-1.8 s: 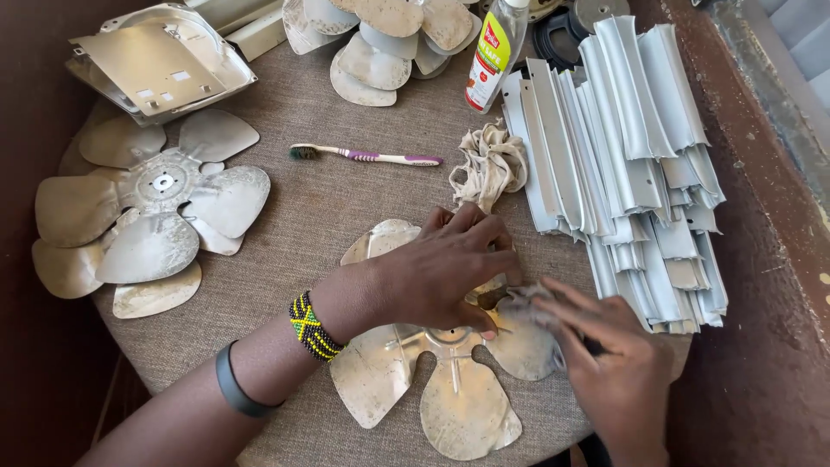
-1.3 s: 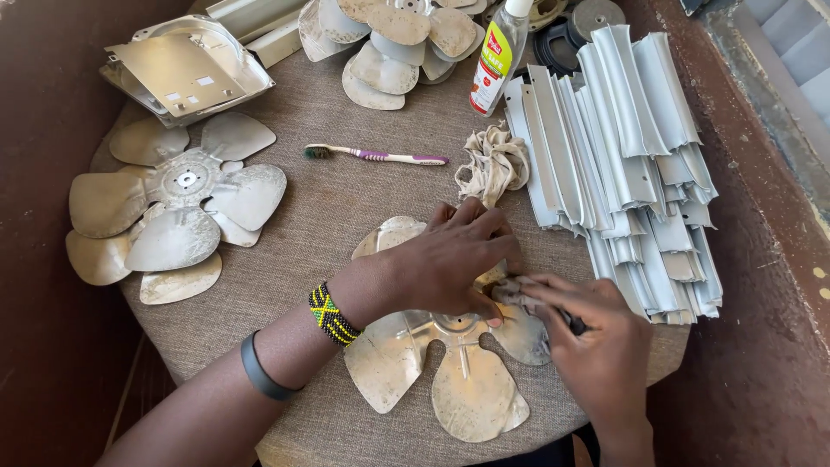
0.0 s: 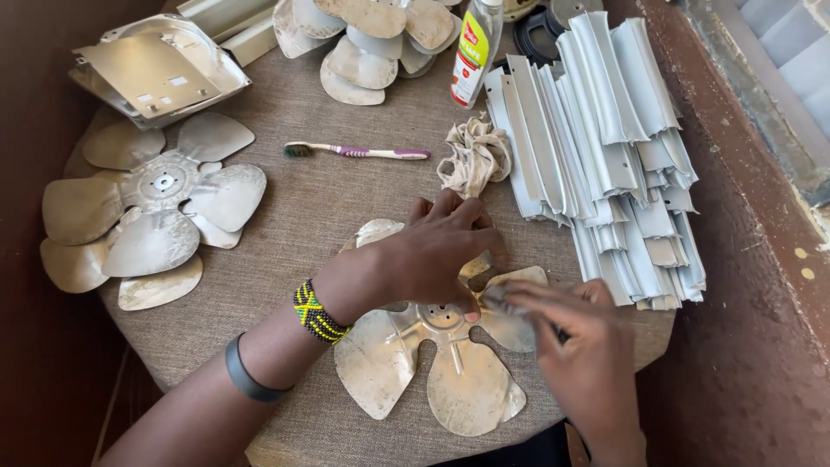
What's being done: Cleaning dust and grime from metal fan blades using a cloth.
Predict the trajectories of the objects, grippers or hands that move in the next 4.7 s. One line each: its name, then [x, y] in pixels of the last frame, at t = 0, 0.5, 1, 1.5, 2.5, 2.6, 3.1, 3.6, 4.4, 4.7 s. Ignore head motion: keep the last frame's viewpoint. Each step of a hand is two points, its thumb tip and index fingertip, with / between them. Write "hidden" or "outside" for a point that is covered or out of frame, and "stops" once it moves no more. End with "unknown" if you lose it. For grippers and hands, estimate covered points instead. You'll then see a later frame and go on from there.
small grey cleaning cloth: [501, 301] [492, 313] [500, 323] [496, 298] [486, 293] [510, 273] [496, 334] [498, 332] [428, 414] [423, 413]
right hand: [524, 318]/[511, 297] [509, 336]/[493, 298] [556, 355]/[512, 313] [507, 326]/[506, 297] [502, 313]/[494, 297] [526, 292]/[527, 267] [532, 351]/[497, 324] [530, 355]/[494, 328] [458, 425]/[434, 410] [451, 428]/[425, 422]

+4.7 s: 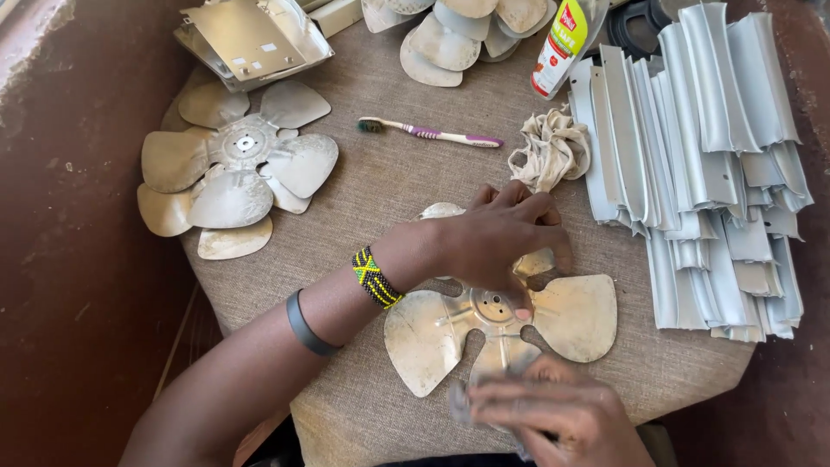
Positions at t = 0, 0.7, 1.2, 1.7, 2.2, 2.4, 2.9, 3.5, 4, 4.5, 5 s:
small grey cleaning cloth: [466, 402] [497, 374] [492, 377] [495, 365] [507, 386] [538, 421] [581, 359] [534, 318] [476, 410] [478, 403] [475, 356]
left hand: [524, 318]/[565, 270] [523, 319]/[566, 268] [526, 320]/[565, 270] [527, 321]/[562, 267] [532, 321]/[568, 278] [539, 322]/[561, 275] [511, 310]/[537, 257] [515, 300]/[504, 225] [517, 299]/[499, 211] stops
right hand: [491, 421]/[469, 411] [533, 392]/[492, 374] [526, 373]/[490, 370] [532, 380]/[497, 357] [553, 405]/[511, 384] [572, 427]/[544, 421] [620, 384]/[585, 353] [557, 350]/[549, 311] [488, 433]/[461, 410] [491, 436]/[467, 407] [492, 376]/[469, 350]

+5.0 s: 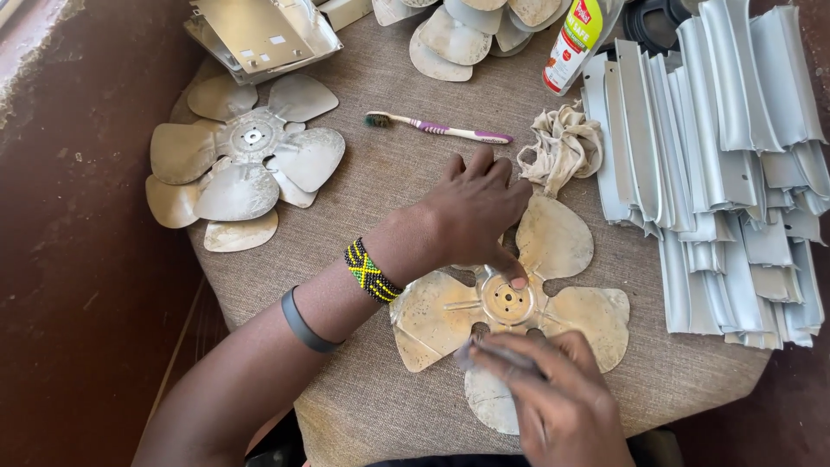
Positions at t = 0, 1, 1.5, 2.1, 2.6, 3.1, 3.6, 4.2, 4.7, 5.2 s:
small grey cleaning cloth: [477, 353] [491, 342] [512, 338] [509, 335] [493, 366] [523, 371] [545, 325] [543, 316] [529, 317] [541, 319]
left hand: [524, 294]/[507, 213] [525, 293]/[510, 207] [524, 295]/[509, 205] [524, 293]/[509, 202] [521, 294]/[507, 205] [522, 296]/[506, 205] [524, 295]/[508, 204] [525, 295]/[511, 205] [510, 270]/[506, 216] [499, 263]/[505, 224]
right hand: [494, 373]/[471, 346] [547, 365]/[492, 331] [560, 374]/[521, 324] [567, 389]/[515, 341] [519, 395]/[476, 365] [574, 394]/[524, 366] [578, 344]/[523, 321] [613, 363]/[519, 315] [585, 360]/[499, 314] [592, 368]/[526, 311]

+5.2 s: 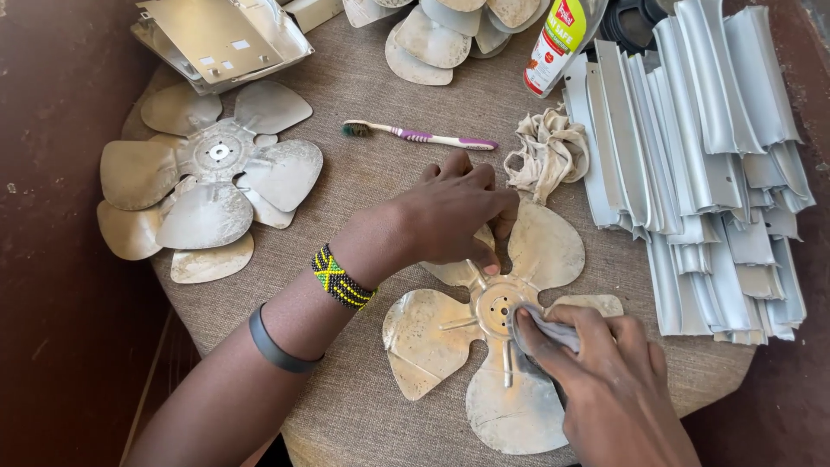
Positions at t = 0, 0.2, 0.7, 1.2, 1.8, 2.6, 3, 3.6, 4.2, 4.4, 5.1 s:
five-bladed metal fan: [502, 311] [501, 309] [505, 310] [502, 309] [505, 310] [528, 299] stops
small grey cleaning cloth: [538, 332] [524, 306] [538, 311] [533, 304] [539, 317] [469, 331] [476, 322] [464, 314] [464, 347] [450, 416] [472, 345]
left hand: [493, 277]/[498, 236] [494, 276]/[496, 233] [492, 276]/[500, 236] [493, 276]/[499, 236] [495, 279]/[499, 236] [503, 273]/[477, 211] stops
right hand: [592, 379]/[523, 325] [566, 354]/[500, 295] [594, 360]/[512, 304] [575, 363]/[496, 291] [595, 365]/[518, 319] [475, 365]/[447, 331] [512, 363]/[484, 325] [518, 352]/[480, 321] [519, 367]/[476, 353] [494, 444]/[466, 428] [518, 361]/[485, 344]

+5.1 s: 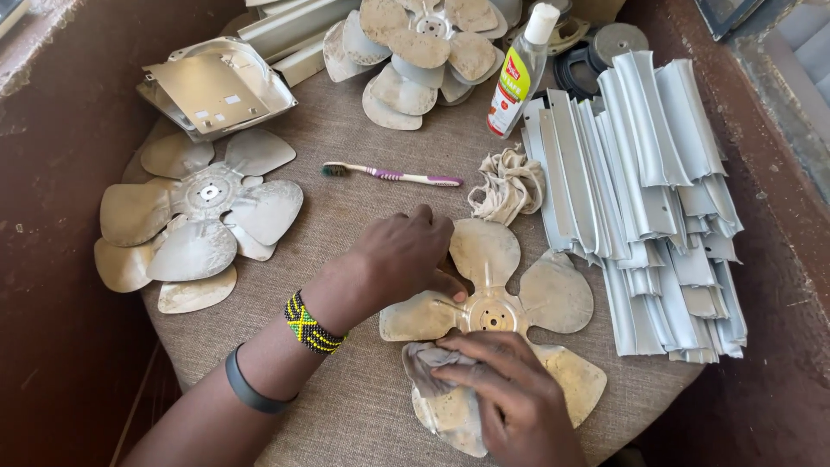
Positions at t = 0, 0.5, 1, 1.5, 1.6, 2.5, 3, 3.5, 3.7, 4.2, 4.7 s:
five-bladed metal fan: [493, 320] [493, 322] [494, 319] [496, 319] [495, 317] [488, 382] [497, 305] [507, 308] [507, 305] [506, 306] [518, 253]
small grey cleaning cloth: [431, 366] [432, 423] [452, 405] [448, 413] [457, 441] [491, 453] [513, 351] [449, 353] [434, 386] [421, 400] outside
left hand: [467, 300]/[437, 241] [467, 300]/[436, 244] [466, 301]/[440, 237] [468, 300]/[442, 234] [466, 300]/[437, 240] [453, 323]/[488, 282] [432, 292]/[421, 264] [544, 235]/[533, 225] [538, 225]/[524, 228] [536, 229]/[530, 217] [554, 201]/[532, 175]
right hand: [475, 381]/[441, 364] [479, 455]/[442, 424] [537, 410]/[452, 399] [478, 456]/[474, 438] outside/[489, 461] outside/[502, 456] [540, 386]/[520, 353] [517, 397]/[451, 362] outside/[439, 392] outside/[461, 435] outside

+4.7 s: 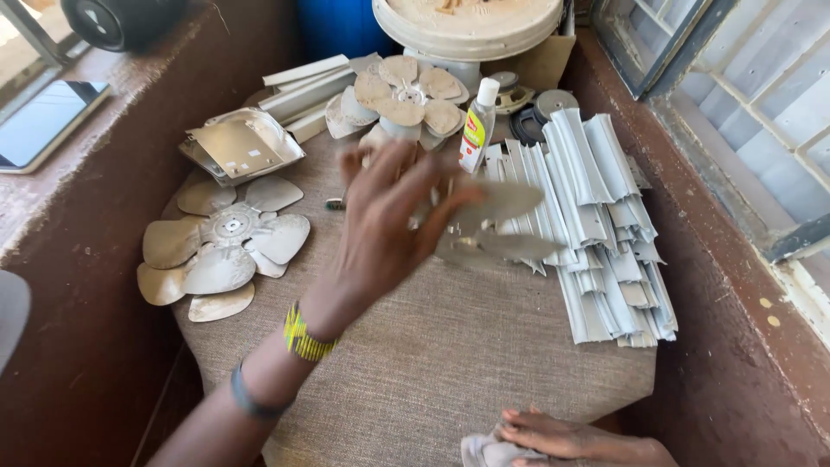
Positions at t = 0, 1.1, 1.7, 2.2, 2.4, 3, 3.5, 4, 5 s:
five-bladed metal fan: [454, 227] [424, 319] [425, 313] stops
small grey cleaning cloth: [490, 451] [551, 286] [455, 309] [451, 304] [456, 322] [470, 296] [474, 330] [461, 305] [491, 301]
left hand: [473, 191]/[458, 176] [468, 286]/[455, 273] [435, 317]/[454, 276] [434, 316]/[455, 281] [434, 315]/[452, 282] [435, 318]/[452, 279] [434, 318]/[450, 283] stops
right hand: outside/[516, 457] [602, 321]/[568, 281] [495, 348]/[445, 311] [480, 342]/[442, 306] [483, 362]/[449, 324] [508, 342]/[472, 291] [533, 371]/[482, 332] [496, 348]/[458, 299] [523, 350]/[483, 294]

